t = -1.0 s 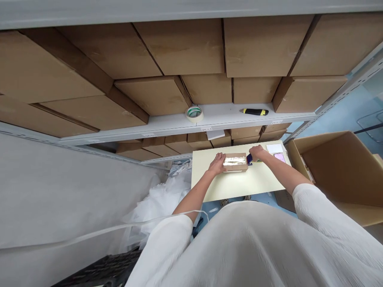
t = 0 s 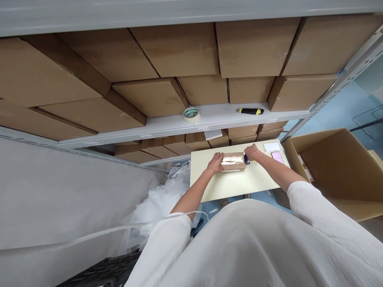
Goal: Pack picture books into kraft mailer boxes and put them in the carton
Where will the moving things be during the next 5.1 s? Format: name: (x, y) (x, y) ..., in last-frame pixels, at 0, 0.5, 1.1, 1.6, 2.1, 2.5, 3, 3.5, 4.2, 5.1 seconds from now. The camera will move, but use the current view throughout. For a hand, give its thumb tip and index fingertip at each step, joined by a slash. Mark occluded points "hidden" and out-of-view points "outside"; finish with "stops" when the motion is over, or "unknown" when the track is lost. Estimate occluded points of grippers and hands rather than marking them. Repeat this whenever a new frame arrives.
orange and blue tape dispenser: (247, 158) (248, 159) (256, 156) (249, 139) (222, 114) stops
left hand: (225, 170)/(223, 152) (226, 170)/(224, 152) (225, 170)/(223, 152) (225, 171)/(223, 153) (225, 171)/(223, 153) (225, 170)/(224, 154) (225, 170)/(225, 156) (224, 170)/(224, 156) (259, 162)/(260, 155) (270, 159)/(269, 153)
right hand: (252, 159)/(248, 155) (250, 162)/(247, 155) (259, 161)/(259, 157) (254, 139)/(250, 134) (229, 121)/(223, 111) (230, 122)/(224, 109) (232, 169)/(230, 161) (242, 169)/(243, 159) (274, 157)/(272, 152) (277, 151)/(275, 149)

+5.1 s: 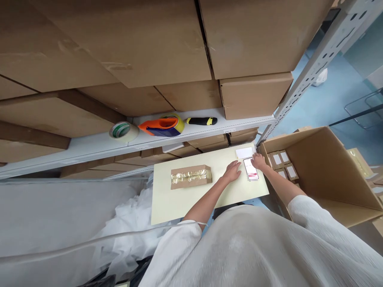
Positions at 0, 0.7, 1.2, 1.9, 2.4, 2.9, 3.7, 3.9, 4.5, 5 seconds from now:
white shipping label: (244, 153) (245, 151) (244, 153) (237, 152) (223, 154) (218, 162) (195, 173) (194, 174) stops
left hand: (240, 172)/(241, 163) (246, 155)/(243, 150) (240, 156)/(240, 153) (226, 157)/(230, 155) (218, 160)/(220, 157) (211, 164)/(208, 158) (179, 180)/(178, 177) (178, 183)/(179, 179) (180, 186)/(182, 179) (183, 188)/(188, 177)

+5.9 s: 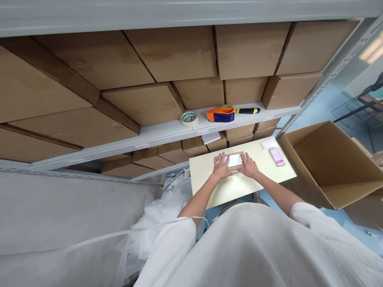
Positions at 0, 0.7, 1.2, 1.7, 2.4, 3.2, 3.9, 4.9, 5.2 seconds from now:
small taped kraft mailer box: (233, 163) (242, 159) (291, 159) (334, 161) (327, 159) (298, 174) (285, 174) (307, 172) (307, 172)
white shipping label: (235, 160) (245, 158) (294, 158) (339, 162) (330, 161) (298, 175) (285, 175) (306, 172) (306, 172)
left hand: (234, 174)/(229, 155) (239, 169)/(241, 151) (287, 166)/(292, 148) (325, 167)/(338, 152) (317, 161)/(334, 154) (294, 171)/(295, 169) (283, 172)/(283, 171) (306, 158)/(306, 158) (310, 160)/(310, 158)
right hand: (237, 169)/(241, 155) (250, 166)/(253, 153) (297, 167)/(304, 154) (340, 173)/(355, 163) (328, 173)/(339, 159) (301, 183)/(302, 178) unknown

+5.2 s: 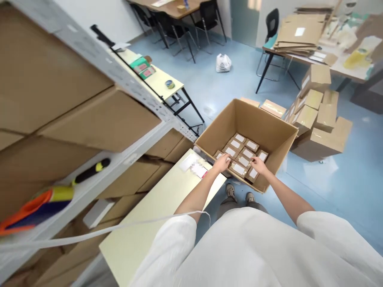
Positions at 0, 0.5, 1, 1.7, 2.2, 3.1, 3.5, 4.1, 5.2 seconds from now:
small pink picture book: hidden hidden outside outside outside outside outside outside (135, 258)
left hand: (229, 161)/(232, 156) (217, 183)/(217, 175) (176, 244)/(173, 232) outside outside outside unknown
right hand: (251, 163)/(249, 159) (232, 169)/(228, 167) (185, 219)/(182, 217) outside outside outside unknown

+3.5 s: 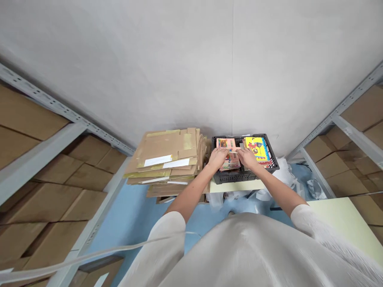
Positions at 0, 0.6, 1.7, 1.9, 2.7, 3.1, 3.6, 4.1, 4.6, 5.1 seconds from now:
small pink picture book: (232, 151) (292, 167) (343, 229) (342, 230) (339, 231) (339, 231) (339, 222) (332, 217) (334, 222) (344, 225)
left hand: (226, 155)/(229, 154) (286, 170)/(287, 171) (336, 225)/(337, 229) (332, 227)/(332, 230) (324, 226)/(332, 230) (328, 229)/(335, 232) (335, 218)/(339, 218) (322, 213)/(326, 214) (323, 216)/(330, 219) (340, 220)/(341, 222)
right hand: (238, 155)/(236, 153) (299, 177)/(294, 170) (354, 245)/(346, 239) (349, 247)/(343, 241) (345, 240)/(345, 240) (343, 236)/(345, 239) (344, 232)/(340, 232) (335, 229)/(332, 226) (336, 229)/(336, 230) (350, 229)/(343, 228)

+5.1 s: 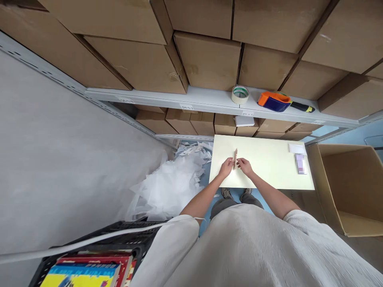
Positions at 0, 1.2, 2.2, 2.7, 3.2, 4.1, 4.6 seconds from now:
small pink picture book: (235, 159) (223, 150) (220, 143) stops
black and yellow utility knife: (302, 107) (302, 107) (302, 107) (302, 107) (300, 106) (289, 158) (286, 159)
left hand: (232, 161)/(233, 158) (221, 169)/(223, 157) (219, 159)/(222, 150) (244, 151)/(247, 143) (267, 156)/(268, 147) (264, 165)/(265, 159) (259, 168)/(261, 163)
right hand: (238, 160)/(237, 161) (228, 170)/(224, 158) (228, 160)/(224, 152) (278, 137)/(275, 133) (301, 112)/(299, 107) (290, 164)/(290, 162) (288, 165)/(287, 162)

